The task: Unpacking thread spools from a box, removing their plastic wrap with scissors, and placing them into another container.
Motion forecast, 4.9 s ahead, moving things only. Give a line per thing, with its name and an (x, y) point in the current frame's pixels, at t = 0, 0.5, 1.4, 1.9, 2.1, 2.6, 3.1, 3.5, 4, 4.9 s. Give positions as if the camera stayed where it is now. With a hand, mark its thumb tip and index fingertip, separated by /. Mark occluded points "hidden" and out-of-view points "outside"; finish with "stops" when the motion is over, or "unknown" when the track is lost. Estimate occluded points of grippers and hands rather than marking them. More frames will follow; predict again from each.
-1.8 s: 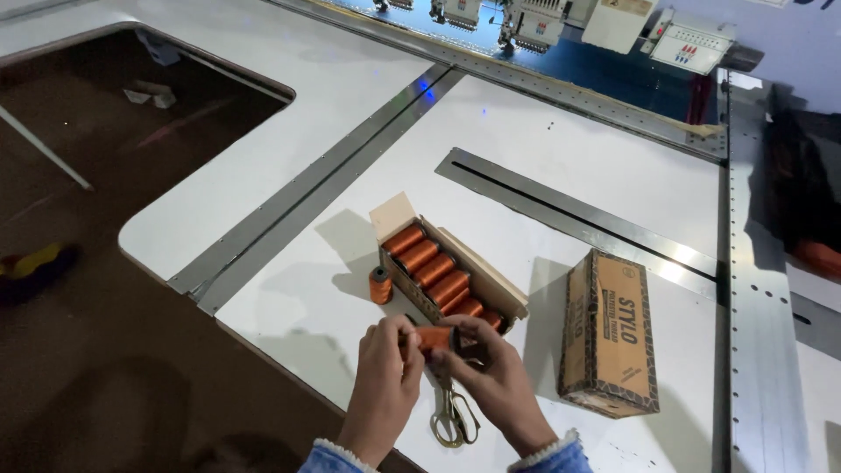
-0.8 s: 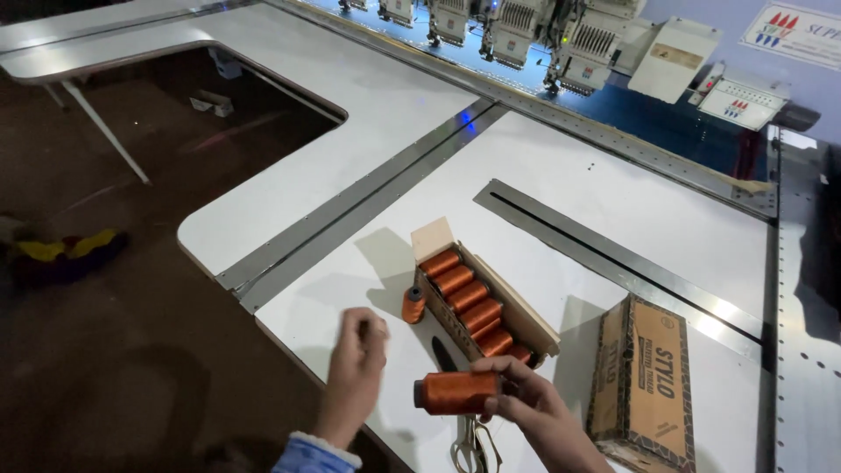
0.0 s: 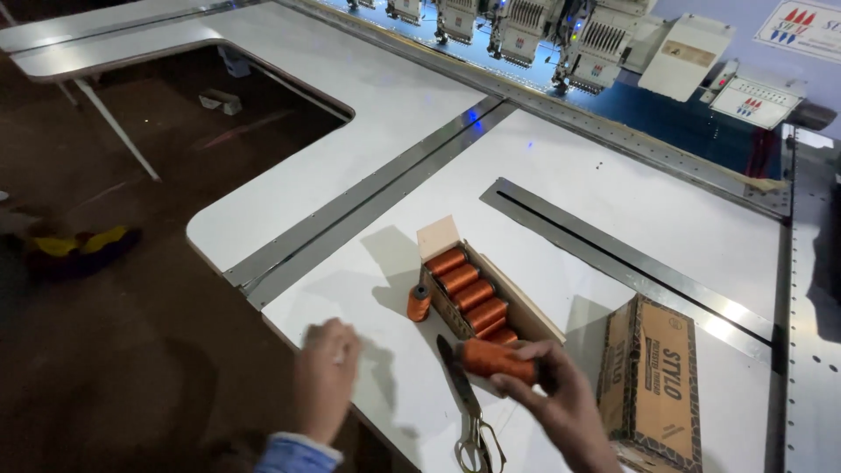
orange thread spool: (497, 361) (486, 344) (408, 352) (440, 391) (465, 369) (463, 368) (456, 334) (495, 339) (510, 329) (510, 320)
orange thread spool: (418, 302) (418, 302) (418, 302) (418, 302) (418, 302) (418, 302) (418, 302) (418, 302) (421, 302) (467, 337)
left hand: (355, 336)/(352, 347) (393, 320)/(385, 280) (377, 342)/(392, 353) (433, 376)/(433, 371) (435, 350)/(455, 348) (452, 350)/(457, 360) (427, 327)/(450, 341) (490, 364)/(487, 334) (424, 316)/(424, 279) (461, 339)/(456, 312)
right hand: (499, 383)/(512, 364) (488, 362)/(507, 346) (451, 408)/(447, 418) (493, 386)/(483, 387) (481, 392)/(471, 373) (485, 365)/(482, 379) (476, 380)/(473, 387) (500, 338)/(489, 345) (506, 317)/(512, 336) (496, 349)/(488, 322)

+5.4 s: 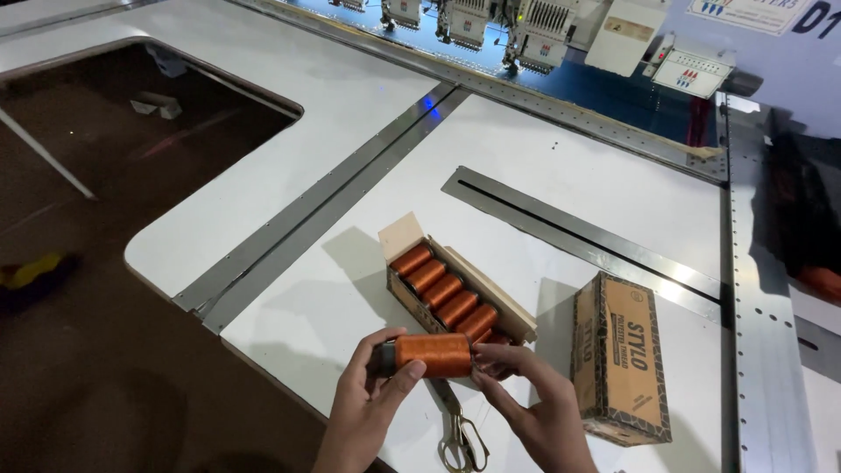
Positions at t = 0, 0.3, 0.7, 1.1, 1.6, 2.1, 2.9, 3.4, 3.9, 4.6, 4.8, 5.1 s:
orange thread spool: (427, 356) (434, 355) (420, 339) (436, 370) (407, 333) (439, 340) (415, 317) (413, 324) (441, 341) (523, 309) (508, 310) (488, 323)
left hand: (417, 353)/(409, 333) (427, 358)/(416, 336) (408, 345)/(398, 322) (419, 350)/(422, 342) (393, 328)/(389, 313) (428, 346)/(418, 313) (400, 326)/(387, 301) (366, 310)/(389, 315) (409, 314)/(421, 339) (369, 319)/(381, 320) (415, 314)/(424, 291) (462, 345)/(479, 353)
right hand: (479, 379)/(477, 353) (483, 375)/(477, 361) (492, 374)/(489, 383) (529, 329)/(519, 331) (511, 370)/(507, 367) (488, 352)/(483, 323) (474, 385)/(471, 381) (463, 377)/(462, 377) (439, 371)/(449, 311) (551, 310)/(521, 305) (537, 310)/(503, 302) (518, 311)/(488, 322)

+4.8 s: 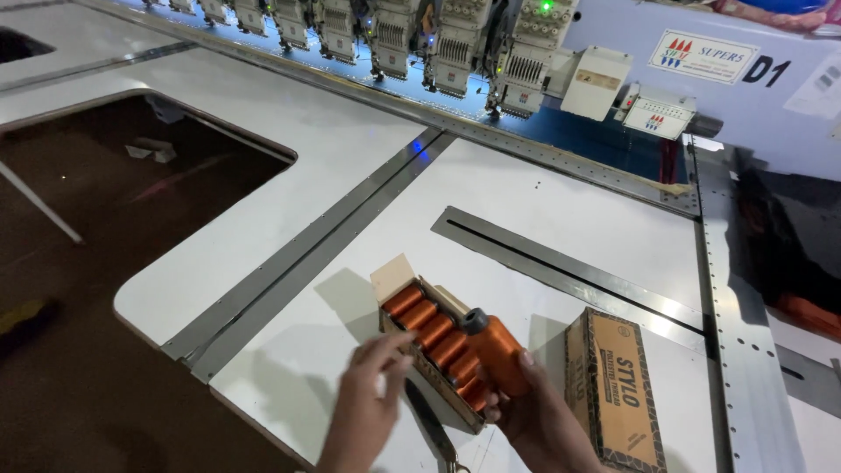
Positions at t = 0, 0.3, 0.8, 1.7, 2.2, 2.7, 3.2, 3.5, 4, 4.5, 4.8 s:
orange thread spool: (497, 352) (478, 366) (479, 368) (444, 374) (442, 370) (442, 370) (453, 366) (473, 358) (498, 364) (507, 358) (497, 378)
left hand: (406, 360)/(414, 336) (453, 390)/(471, 397) (417, 361)/(419, 372) (439, 379)/(433, 339) (430, 377)/(423, 338) (421, 365)/(423, 349) (461, 407)/(425, 333) (444, 407)/(468, 405) (352, 345)/(358, 339) (450, 416)/(472, 411) (437, 408)/(461, 410)
right hand: (524, 351)/(492, 343) (506, 353)/(478, 364) (480, 396)/(481, 352) (482, 387)/(475, 372) (493, 387)/(485, 357) (467, 400)/(466, 342) (483, 386)/(474, 346) (512, 370)/(486, 342) (534, 373)/(505, 355) (539, 374)/(508, 355) (523, 391)/(504, 367)

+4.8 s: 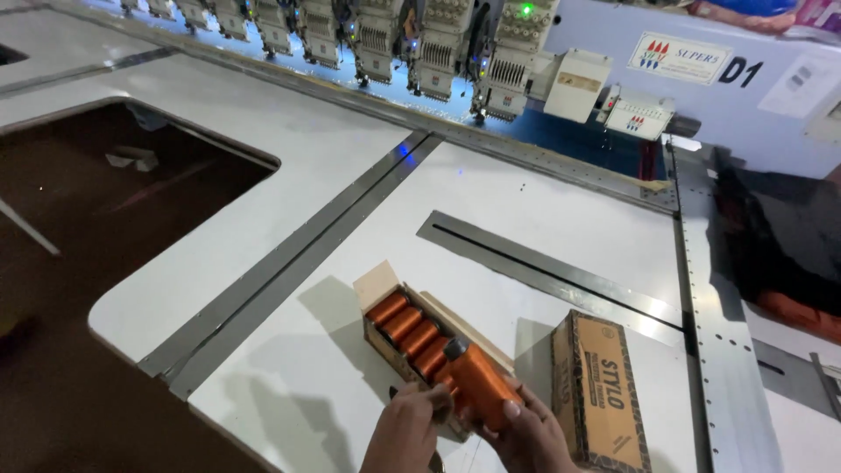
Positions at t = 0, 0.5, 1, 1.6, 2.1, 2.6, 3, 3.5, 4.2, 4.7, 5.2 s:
orange thread spool: (481, 385) (449, 390) (430, 396) (364, 419) (345, 472) (343, 461) (351, 451) (356, 452) (361, 458) (354, 453) (352, 449)
brass-handled scissors: (435, 462) (435, 462) (435, 462) (435, 462) outside outside outside outside outside outside (425, 465)
left hand: (422, 418)/(446, 419) (430, 366)/(433, 364) (435, 389)/(427, 373) (373, 426)/(359, 408) outside/(340, 455) outside/(336, 433) (367, 467)/(343, 424) (374, 469)/(348, 424) outside/(358, 435) (371, 469)/(348, 431) (368, 467)/(346, 429)
right hand: (507, 398)/(489, 373) (461, 425)/(468, 372) (453, 429)/(456, 373) outside outside outside outside outside outside outside outside

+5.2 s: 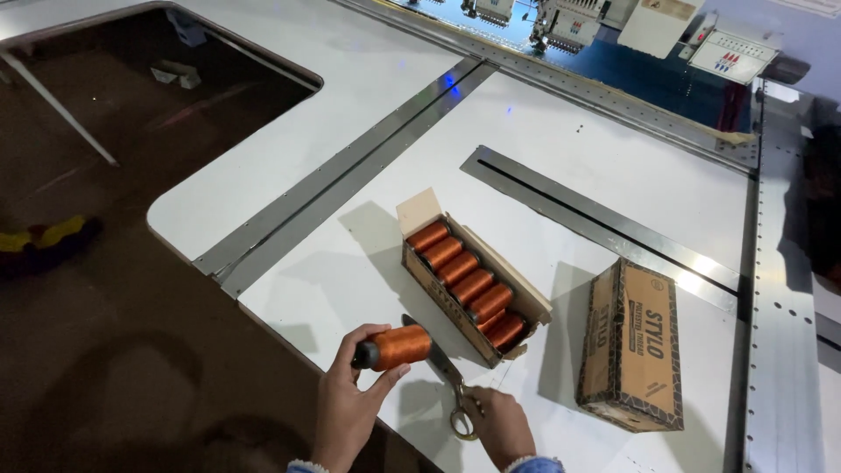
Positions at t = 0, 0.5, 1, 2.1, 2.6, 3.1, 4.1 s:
orange thread spool: (394, 348) (422, 348) (458, 359) (506, 319) (506, 322) (506, 322) hidden
left hand: (408, 366)/(389, 331) (433, 367)/(419, 331) (467, 370)/(455, 341) (474, 328)/(468, 320) (413, 258)/(391, 250) (433, 233)/(431, 239) (444, 279)/(414, 272)
right hand: (465, 404)/(463, 407) (460, 345)/(449, 354) (504, 321)/(472, 357) (500, 349)/(493, 342) (558, 339)/(552, 328) (600, 293)/(557, 295) (490, 324)/(523, 298)

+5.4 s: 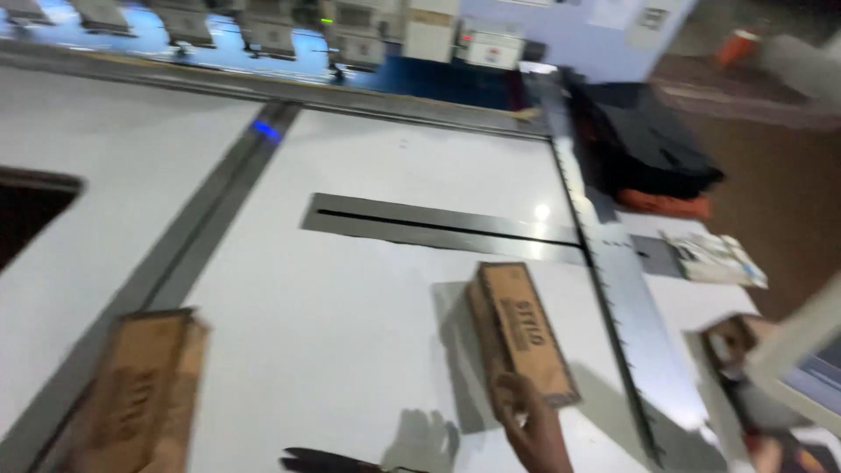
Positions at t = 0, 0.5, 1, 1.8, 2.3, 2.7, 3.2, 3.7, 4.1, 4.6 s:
brass-handled scissors: (344, 464) (344, 464) (310, 466) outside stops
Stylo cardboard thread box: (520, 336) (525, 337) (446, 362) (378, 373) (374, 374) (377, 374) (372, 373) (374, 370) stops
right hand: (503, 408)/(499, 384) (514, 393)/(561, 350) (438, 434)/(480, 379) (348, 449)/(396, 380) (357, 447)/(402, 376) (386, 424)/(420, 369) (386, 432)/(402, 383) outside/(403, 407) (422, 456)/(416, 391) (413, 448)/(429, 377)

